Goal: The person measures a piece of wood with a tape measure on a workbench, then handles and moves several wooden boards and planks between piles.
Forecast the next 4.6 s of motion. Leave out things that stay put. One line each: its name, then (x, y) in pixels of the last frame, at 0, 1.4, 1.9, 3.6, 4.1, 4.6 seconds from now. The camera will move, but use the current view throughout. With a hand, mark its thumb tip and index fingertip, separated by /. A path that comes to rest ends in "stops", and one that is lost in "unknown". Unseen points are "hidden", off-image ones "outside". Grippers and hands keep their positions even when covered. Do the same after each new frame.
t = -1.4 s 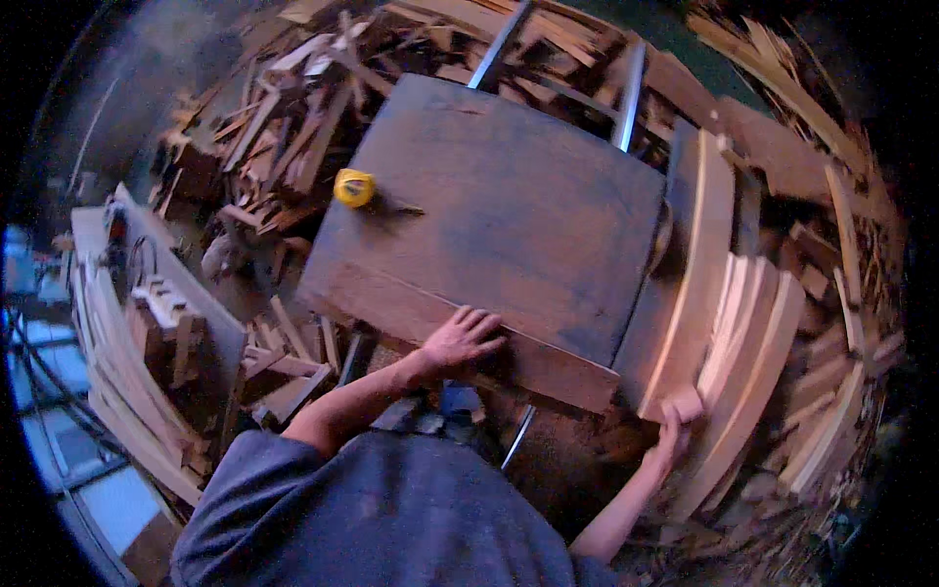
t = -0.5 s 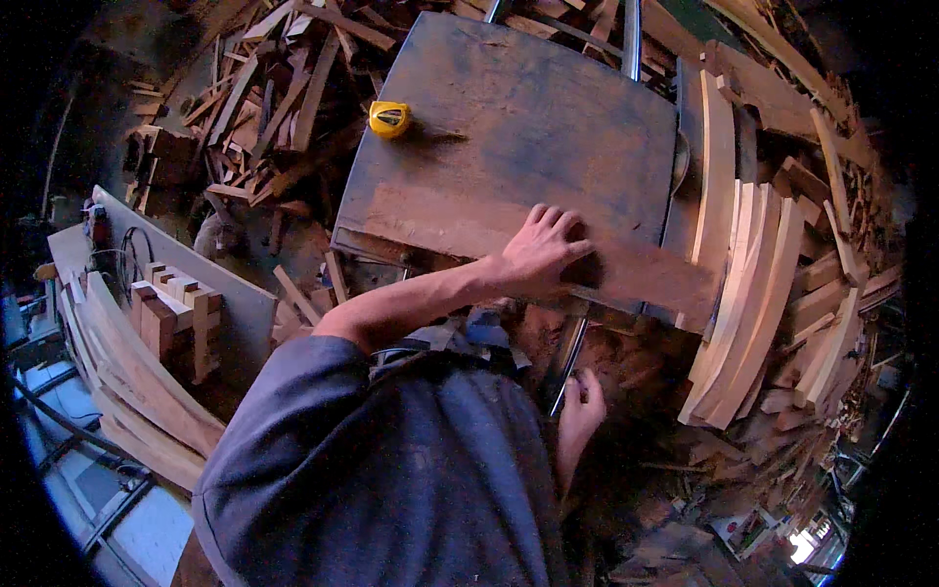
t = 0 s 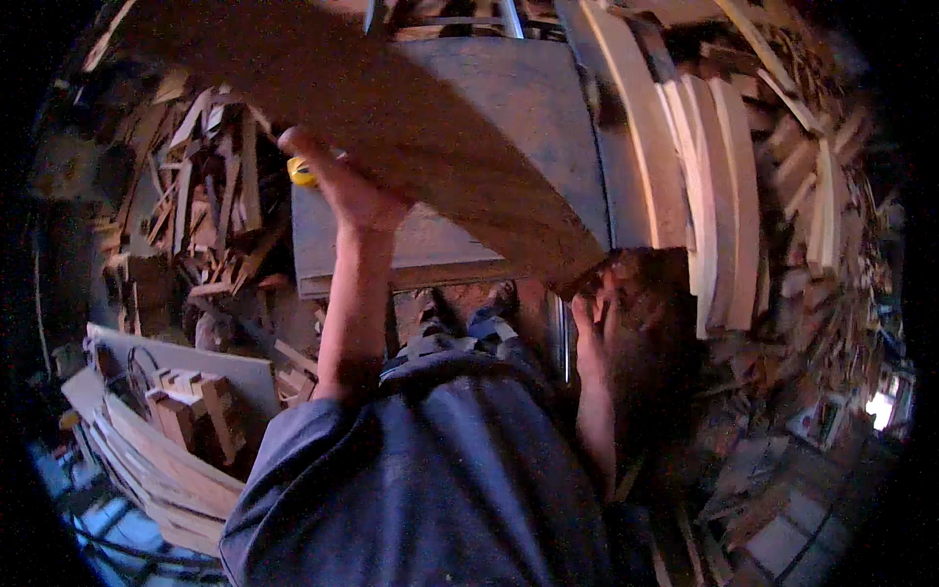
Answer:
dark rough wooden plank: (389, 125) (414, 232) (424, 243) (521, 278) (535, 282) (511, 276)
left hand: (295, 146)/(377, 83) (341, 252)/(390, 206) (349, 256)/(404, 214) (507, 264)/(515, 241) (510, 266)/(519, 242) (490, 269)/(499, 245)
right hand: (578, 298)/(602, 270) (603, 310)/(612, 294) (588, 322)/(612, 282) (666, 233)/(673, 239) (674, 235)/(675, 242) (658, 233)/(663, 238)

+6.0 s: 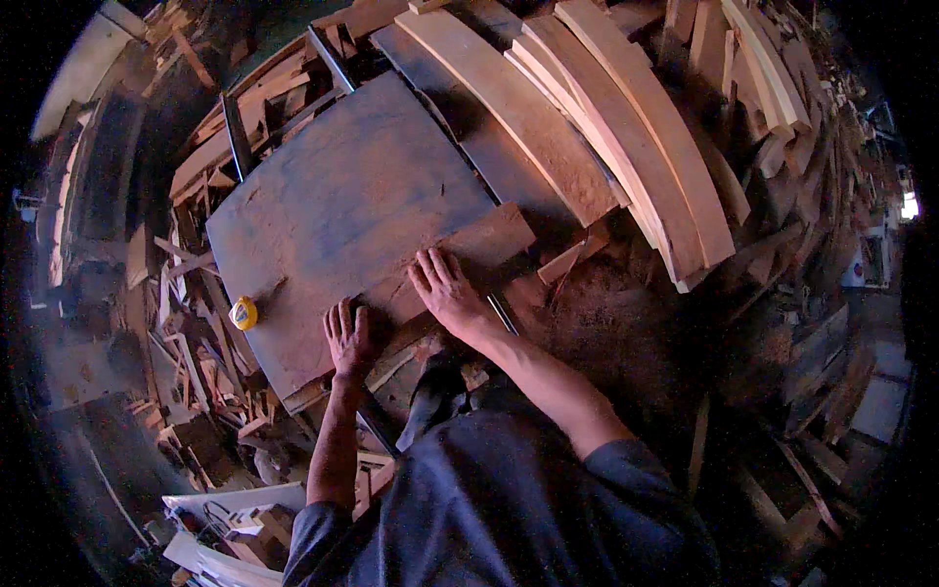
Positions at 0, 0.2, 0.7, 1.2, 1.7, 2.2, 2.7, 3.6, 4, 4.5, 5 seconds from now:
dark rough wooden plank: (403, 293) (384, 263) (348, 208) (335, 177) (338, 170) (381, 246) (418, 296) (455, 320) (453, 325) (449, 321) (452, 332)
grey sliding saw table: (352, 220) (341, 199) (316, 159) (309, 145) (313, 142) (344, 188) (351, 229) (372, 245) stops
left hand: (376, 328)/(361, 309) (362, 304)/(343, 280) (329, 247)/(311, 223) (320, 214)/(301, 191) (320, 204)/(304, 181) (350, 285)/(336, 263) (388, 360)/(367, 325) (405, 359)/(398, 330) (390, 351)/(394, 330) (401, 354)/(393, 328) (405, 367)/(387, 332)
right hand: (432, 293)/(415, 265) (410, 262)/(395, 234) (373, 206)/(359, 179) (360, 174)/(348, 151) (363, 162)/(352, 142) (406, 247)/(393, 220) (523, 242)/(541, 229) (567, 295)/(577, 267) (568, 299)/(576, 275) (577, 291)/(583, 269) (590, 314)/(593, 266)

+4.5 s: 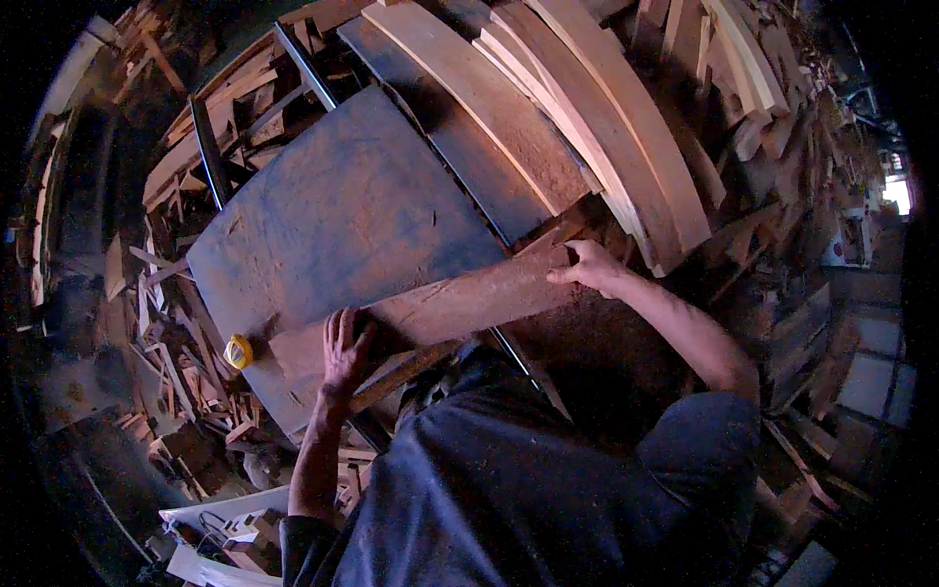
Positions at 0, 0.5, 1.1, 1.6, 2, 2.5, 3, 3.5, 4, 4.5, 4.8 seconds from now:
dark rough wooden plank: (425, 314) (426, 332) (457, 370) (451, 358) (439, 342) (405, 315) (284, 370) (211, 345) (590, 202) (828, 203) (815, 108)
left hand: (380, 349)/(371, 323) (385, 363)/(365, 329) (448, 387)/(437, 341) (465, 377)/(455, 331) (454, 354)/(443, 327) (409, 319)/(402, 310) (317, 361)/(301, 331) (194, 387)/(187, 348) (520, 210)/(536, 187) (506, 336)/(503, 320) (492, 355)/(487, 342)
right hand: (552, 279)/(558, 257) (566, 303)/(568, 255) (566, 386)/(582, 318) (565, 375)/(586, 322) (584, 398)/(609, 391) (606, 391)/(605, 381) (569, 312)/(569, 292) (406, 404)/(414, 344) (528, 402)/(557, 371) (815, 244)/(803, 231) (784, 141)/(781, 138)

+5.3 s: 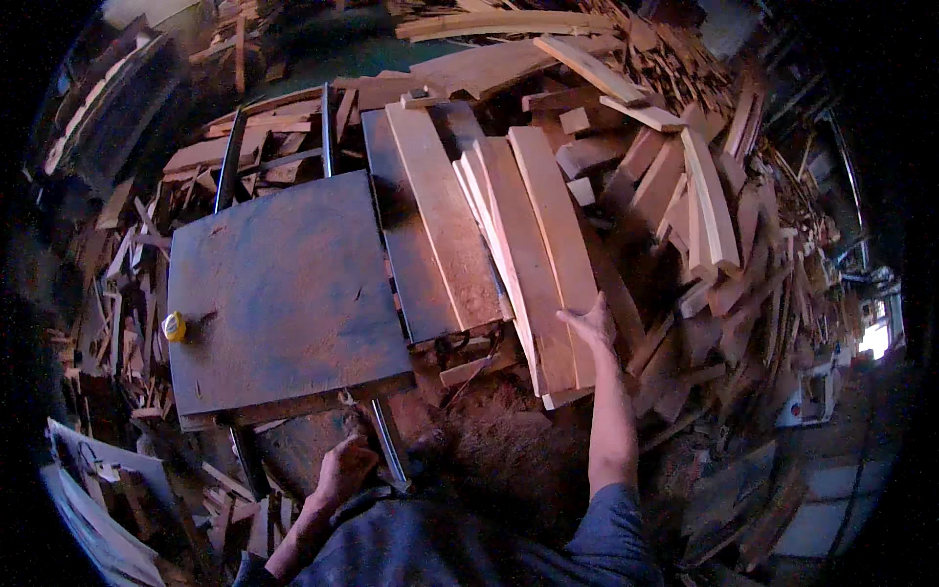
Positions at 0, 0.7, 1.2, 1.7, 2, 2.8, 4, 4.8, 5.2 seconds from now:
light smooth wooden plank: (558, 249) (540, 367) (427, 341) (322, 364) (309, 373) (347, 378) (313, 389) stops
left hand: (373, 456)/(370, 443) (512, 370)/(506, 354) (412, 357)/(421, 332) (284, 388)/(288, 354) (286, 395)/(287, 369) (295, 378)/(303, 361) (284, 408)/(276, 374) (276, 401)/(274, 384) (278, 403)/(272, 388)
right hand: (563, 316)/(599, 293) (555, 419)/(519, 408) (402, 423)/(422, 413) (425, 441)/(428, 434) (417, 408)/(422, 400) (465, 332)/(473, 338) (441, 357)/(455, 355) (334, 399)/(325, 352) (340, 391)/(326, 352)

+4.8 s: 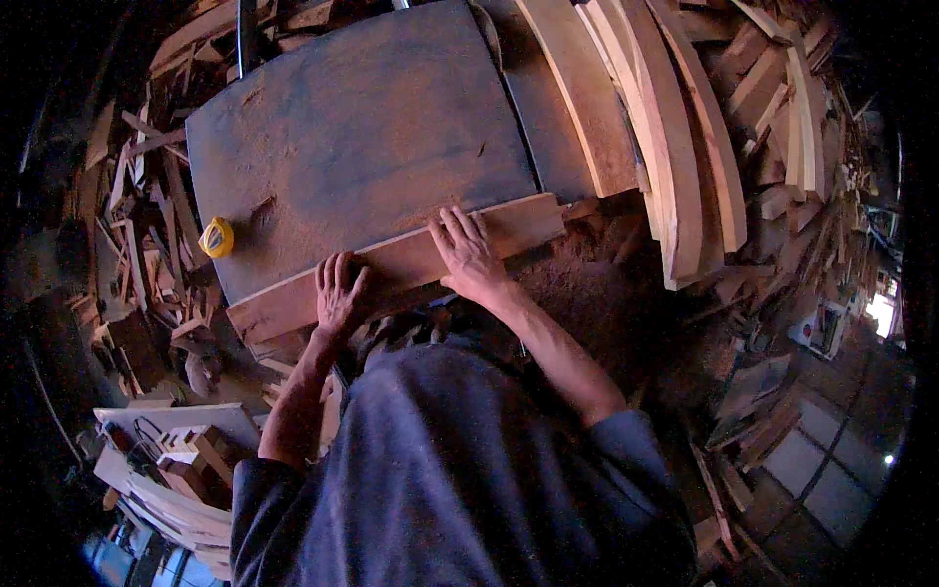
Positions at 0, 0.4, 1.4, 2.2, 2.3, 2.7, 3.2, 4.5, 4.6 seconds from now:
light smooth wooden plank: (399, 264) (399, 269) (395, 297) (416, 286) (417, 286) (414, 286) (422, 283) (392, 200) (391, 198)
grey sliding saw table: (357, 150) (357, 150) (357, 150) (357, 150) (357, 150) (357, 150) (357, 150) (352, 106) (351, 106)
left hand: (367, 289)/(366, 269) (375, 293)/(370, 279) (411, 303)/(411, 281) (413, 314)/(396, 279) (413, 316)/(395, 279) (407, 315)/(393, 280) (394, 310)/(391, 281) (376, 226)/(367, 196) (374, 224)/(365, 194)
right hand: (447, 276)/(437, 224) (455, 267)/(440, 224) (495, 301)/(487, 280) (491, 338)/(494, 323) (486, 341)/(489, 325) (486, 334)/(491, 320) (488, 301)/(495, 285) (439, 199)/(424, 166) (437, 197)/(421, 164)

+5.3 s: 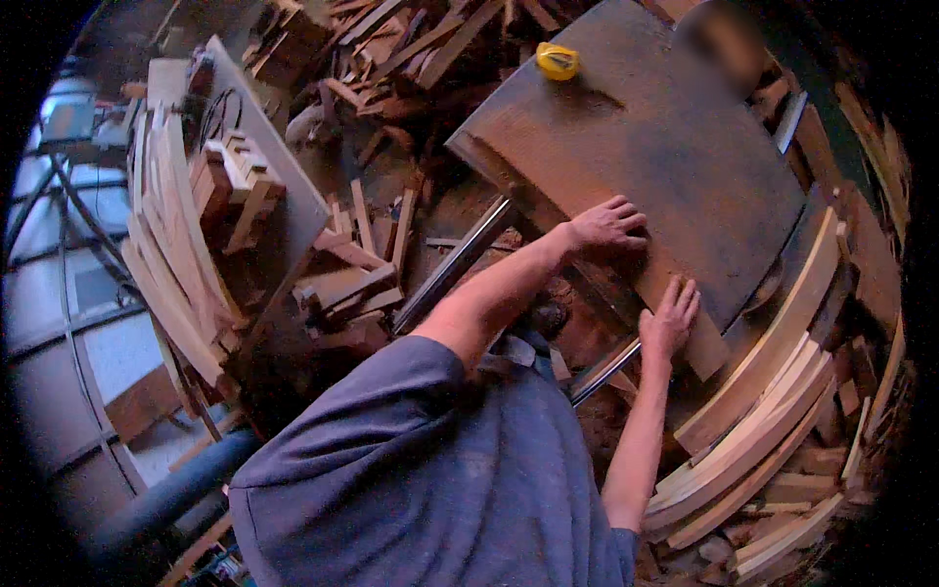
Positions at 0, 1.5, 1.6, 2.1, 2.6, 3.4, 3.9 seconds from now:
light smooth wooden plank: (613, 249) (627, 262) (637, 244) (620, 272) (622, 275) (647, 237) (649, 229)
grey sliding saw table: (646, 161) (655, 161) (661, 146) (655, 165) (659, 171) (675, 148) (679, 144)
left hand: (625, 238)/(649, 246) (585, 241)/(614, 232) (596, 216)/(625, 208) (576, 252)/(606, 234) (575, 249)/(601, 235) (598, 222)/(633, 201) (603, 218)/(636, 197)
right hand: (653, 313)/(681, 279) (647, 302)/(667, 278) (662, 282)/(681, 259) (637, 305)/(660, 283) (636, 304)/(660, 287) (659, 266)/(681, 252) (664, 265)/(685, 249)

